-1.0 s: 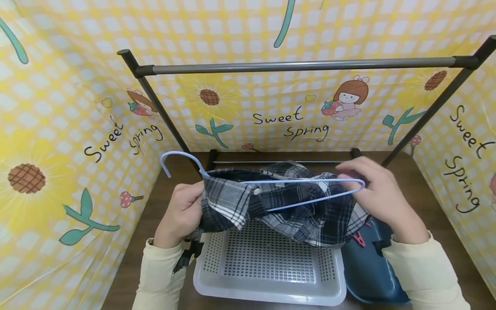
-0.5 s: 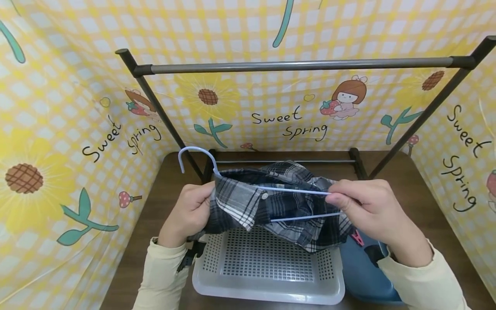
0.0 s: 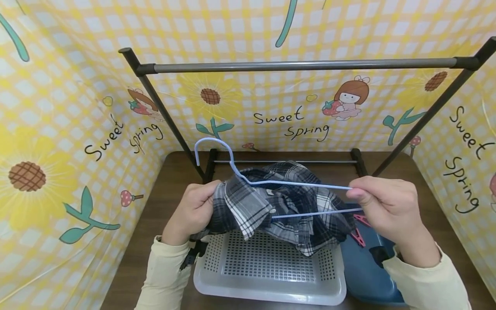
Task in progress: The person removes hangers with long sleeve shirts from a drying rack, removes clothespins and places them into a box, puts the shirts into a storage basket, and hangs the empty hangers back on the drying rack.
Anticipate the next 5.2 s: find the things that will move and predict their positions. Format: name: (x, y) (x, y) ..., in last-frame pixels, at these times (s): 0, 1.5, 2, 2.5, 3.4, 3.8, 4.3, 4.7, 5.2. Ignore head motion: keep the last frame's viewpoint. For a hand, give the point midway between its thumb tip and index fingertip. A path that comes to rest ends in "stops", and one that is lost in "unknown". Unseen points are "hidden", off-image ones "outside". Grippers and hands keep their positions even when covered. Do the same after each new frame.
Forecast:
light blue wire hanger: (260, 196) (335, 168) (372, 139) (403, 115) (384, 129) stops
left hand: (214, 195) (202, 196) (199, 196) (201, 198) (202, 196) (205, 193) (199, 191) (199, 195) (221, 194)
right hand: (341, 193) (436, 179) unknown

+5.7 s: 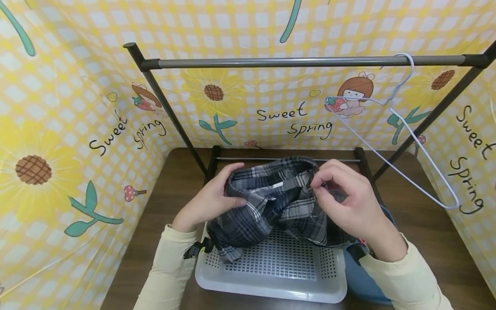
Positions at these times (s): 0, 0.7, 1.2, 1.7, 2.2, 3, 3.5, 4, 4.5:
black and gray plaid shirt: (275, 205) (270, 199) (274, 199) (274, 198) (270, 186) (255, 181) (252, 182) (252, 175) (248, 184)
left hand: (237, 182) (240, 175) (258, 191) (246, 186) (225, 165) (208, 157) (204, 159) (198, 159) (177, 160)
right hand: (305, 186) (285, 182) (268, 184) (283, 172) (312, 181) (275, 198) (274, 202) (288, 189) (265, 213)

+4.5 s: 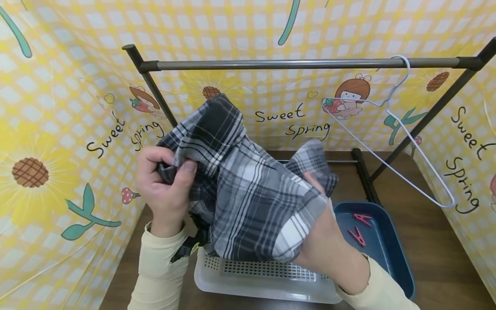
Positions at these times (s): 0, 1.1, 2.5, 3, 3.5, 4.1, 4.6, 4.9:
black and gray plaid shirt: (248, 185) (248, 203) (252, 205) (258, 219) (253, 218) (258, 226) (272, 223) (290, 214)
left hand: (177, 161) (202, 165) (196, 165) (202, 173) (204, 173) (223, 183) (230, 178) (215, 190)
right hand: (265, 214) (275, 191) unknown

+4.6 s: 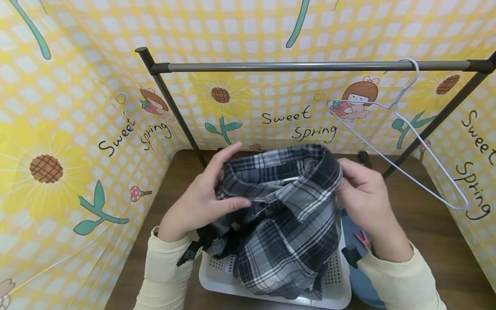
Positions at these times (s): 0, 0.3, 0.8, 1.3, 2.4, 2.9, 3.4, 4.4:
black and gray plaid shirt: (279, 222) (297, 214) (289, 208) (286, 241) (280, 249) (281, 247) (281, 247) hidden
left hand: (238, 177) (223, 189) (207, 178) (209, 206) (223, 201) (255, 245) (260, 258) unknown
right hand: (317, 175) (346, 152) (350, 145) (328, 190) (302, 214) (288, 253) (272, 258) unknown

